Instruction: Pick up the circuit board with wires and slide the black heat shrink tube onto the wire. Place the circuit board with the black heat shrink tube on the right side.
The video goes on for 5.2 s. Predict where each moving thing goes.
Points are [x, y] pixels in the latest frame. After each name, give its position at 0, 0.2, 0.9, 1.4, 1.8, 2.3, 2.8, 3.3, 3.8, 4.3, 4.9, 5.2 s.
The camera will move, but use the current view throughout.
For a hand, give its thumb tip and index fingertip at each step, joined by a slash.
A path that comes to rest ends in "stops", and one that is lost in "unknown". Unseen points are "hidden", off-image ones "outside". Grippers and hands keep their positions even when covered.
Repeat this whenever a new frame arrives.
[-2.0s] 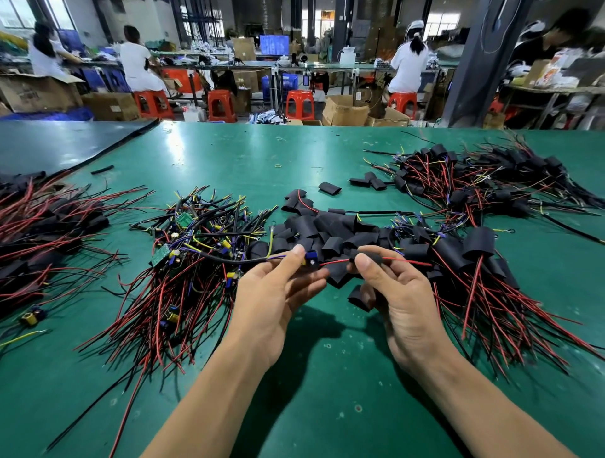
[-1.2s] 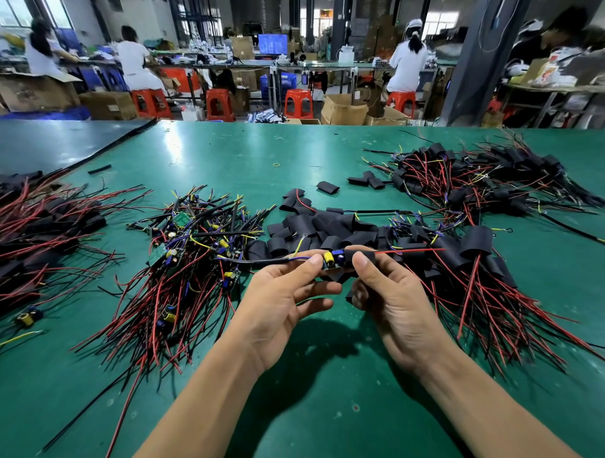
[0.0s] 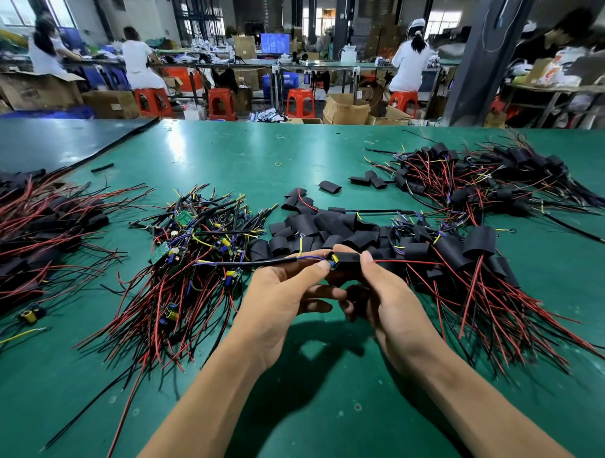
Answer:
black heat shrink tube: [348, 261] [345, 265] [369, 245] [466, 245] hidden hidden hidden hidden hidden hidden hidden hidden
circuit board with wires: [225, 243] [225, 243] [225, 243] [225, 243] [225, 243] [225, 243] [226, 251] [234, 252] [316, 267] [343, 285] [350, 280] [341, 283]
left hand: [327, 269]/[339, 264] [329, 273]/[334, 267] [324, 261]/[326, 259] [306, 275]/[311, 277] [253, 268]/[240, 243] [255, 283]/[255, 265] [251, 291]/[243, 287] [296, 266]/[284, 266] [332, 280]/[326, 267] [359, 290]/[344, 278] [360, 287]/[358, 261] [353, 298]/[349, 256]
right hand: [360, 253]/[327, 247] [355, 256]/[329, 245] [382, 242]/[356, 251] [477, 241]/[445, 249] [373, 257]/[369, 270] [350, 288]/[349, 288] [348, 295]/[356, 277] [341, 296]/[354, 280] [340, 306]/[350, 281] [342, 302]/[351, 289] [345, 295]/[351, 277] [348, 301]/[349, 293]

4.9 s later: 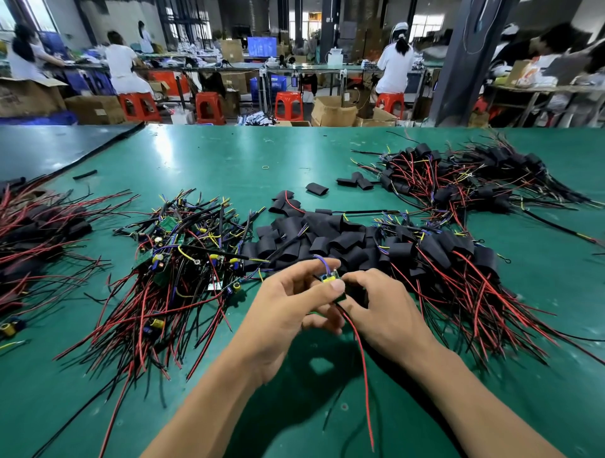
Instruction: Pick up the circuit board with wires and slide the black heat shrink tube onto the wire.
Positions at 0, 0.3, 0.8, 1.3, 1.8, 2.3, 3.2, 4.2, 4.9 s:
circuit board with wires: [330, 281] [323, 284] [326, 283] [380, 246] [317, 270] [255, 250] [236, 254] [229, 252] [231, 252]
black heat shrink tube: [356, 294] [353, 299] hidden hidden hidden [360, 277] [363, 279] [353, 284] [339, 296]
left hand: [343, 287]/[341, 262] [338, 299]/[333, 257] [347, 297]/[334, 263] [340, 283]/[330, 267] [325, 272]/[323, 258] [267, 246]/[261, 236] [254, 251]/[246, 252] [250, 249]/[240, 251] [250, 249]/[240, 252]
right hand: [332, 296]/[338, 277] [334, 302]/[336, 294] [329, 271]/[322, 269] [384, 233]/[365, 235] [335, 267]/[327, 265] [336, 274]/[343, 260] [338, 282]/[355, 234] [329, 293]/[345, 232] [314, 310]/[327, 240]

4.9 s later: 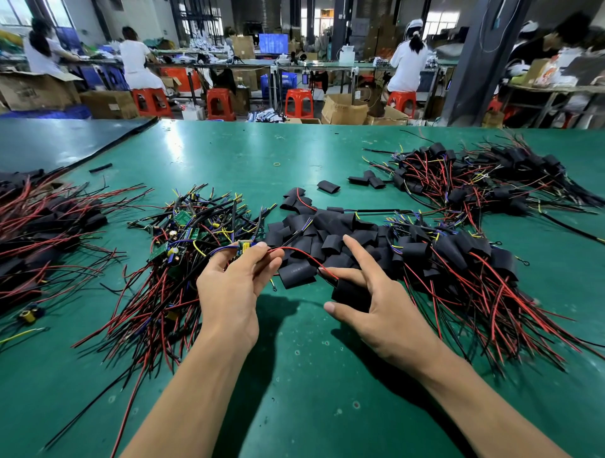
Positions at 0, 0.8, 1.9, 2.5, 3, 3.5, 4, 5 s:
circuit board with wires: [246, 247] [288, 253] [341, 266] [322, 258] [326, 260] [323, 253] [324, 252] [333, 258]
black heat shrink tube: [352, 295] [364, 265] [376, 263] [348, 257] [352, 258] [349, 256] [347, 255] [356, 261]
left hand: [264, 245]/[254, 248] [286, 252]/[294, 254] [333, 260]/[341, 255] [319, 252]/[328, 261] [324, 255]/[331, 259] [321, 253]/[327, 249] [321, 253]/[326, 257] [332, 258]/[336, 263]
right hand: [326, 308]/[341, 238] [349, 271]/[367, 228] [354, 250]/[337, 252] [350, 265]/[349, 242] [354, 259]/[344, 247] [349, 264]/[340, 241] [345, 265]/[338, 247] [343, 266]/[341, 246]

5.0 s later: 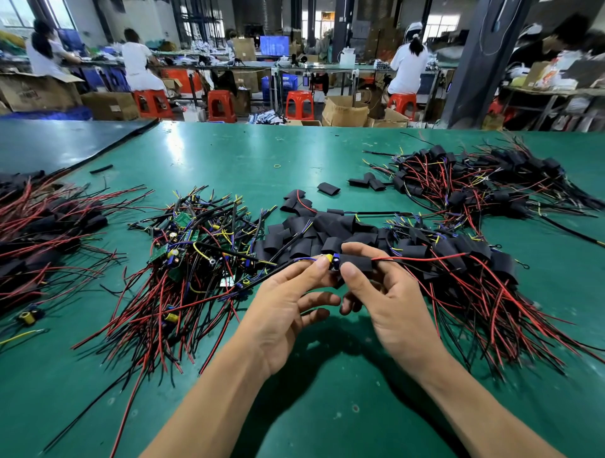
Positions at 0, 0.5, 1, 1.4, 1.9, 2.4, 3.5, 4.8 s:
black heat shrink tube: [355, 264] [361, 268] [353, 261] [345, 264] [343, 261] [351, 260] [341, 265] [342, 270]
left hand: [332, 261]/[336, 266] [338, 270]/[343, 264] [337, 268]/[337, 257] [331, 267]/[325, 255] [328, 260]/[327, 266] [323, 258]/[337, 263] [328, 266]/[336, 256] [324, 268]/[330, 267]
right hand: [343, 269]/[341, 248] [346, 263]/[341, 255] [368, 253]/[345, 247] [353, 261]/[339, 247] [349, 266]/[340, 247] [356, 254]/[345, 240] [346, 261]/[335, 275] [353, 260]/[329, 269]

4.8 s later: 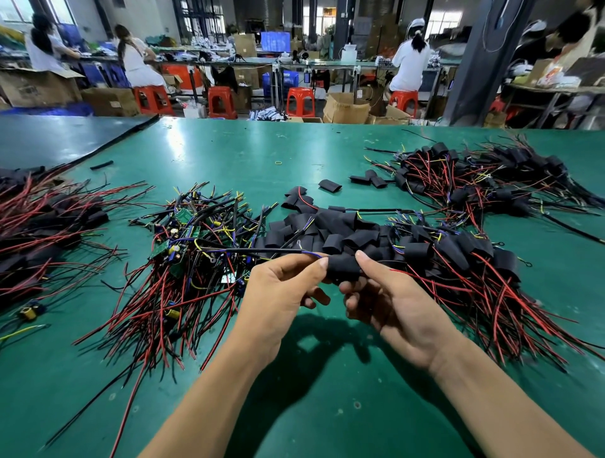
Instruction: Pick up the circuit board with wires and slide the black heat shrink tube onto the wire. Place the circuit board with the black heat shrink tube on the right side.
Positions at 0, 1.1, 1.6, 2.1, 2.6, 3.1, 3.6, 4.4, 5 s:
black heat shrink tube: [344, 267] [445, 255] hidden hidden hidden hidden hidden hidden hidden
circuit board with wires: [242, 282] hidden hidden hidden [274, 260] [280, 255] [264, 256] [248, 257] [250, 241]
black heat shrink tube: hidden [333, 268] [333, 268] [333, 268] [333, 268] [333, 268] [344, 276] [320, 305] [366, 250]
left hand: [325, 264]/[332, 264] [259, 278]/[256, 265] [243, 289]/[251, 267] [288, 284]/[292, 275] [276, 249]/[277, 249] [274, 241]/[272, 244] [257, 247]/[255, 249] [260, 254]/[246, 249] [247, 236]/[244, 239]
right hand: [355, 257]/[331, 266] [459, 237]/[416, 245] [433, 238]/[408, 233] [338, 295]/[332, 271] [332, 301]/[326, 271] [329, 300]/[320, 277] [349, 303]/[329, 292] [327, 318]/[333, 301] [371, 262]/[374, 245]

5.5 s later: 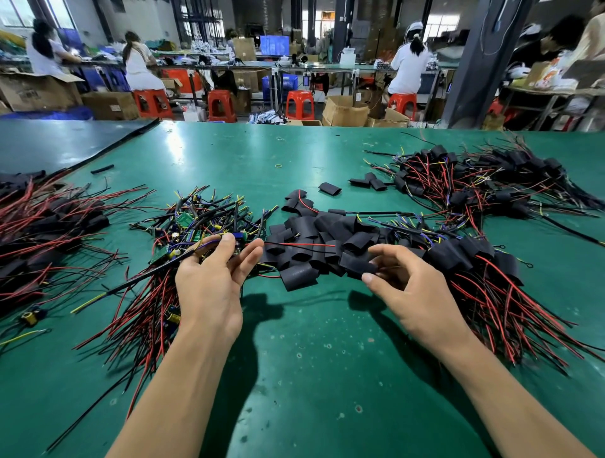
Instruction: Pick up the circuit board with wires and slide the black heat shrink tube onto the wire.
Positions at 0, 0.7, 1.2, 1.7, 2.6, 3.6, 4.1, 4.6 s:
circuit board with wires: [237, 239] [243, 240] [291, 257] [290, 245] [320, 263] [331, 267] [343, 271] [339, 267]
black heat shrink tube: [358, 265] [357, 261] [337, 267] [325, 253] [362, 253] [362, 264] [378, 267] [378, 269]
left hand: [231, 234]/[229, 234] [239, 235]/[237, 237] [287, 249]/[286, 257] [282, 242]/[295, 247] [319, 265]/[311, 256] [334, 269]/[326, 266] [338, 277]/[337, 270] [338, 270]/[336, 269]
right hand: [364, 277]/[368, 253] [363, 275]/[368, 250] [344, 283]/[361, 243] [388, 244]/[362, 237] [368, 255]/[365, 265] [352, 259]/[344, 271] [371, 252]/[359, 266] [367, 246]/[352, 269]

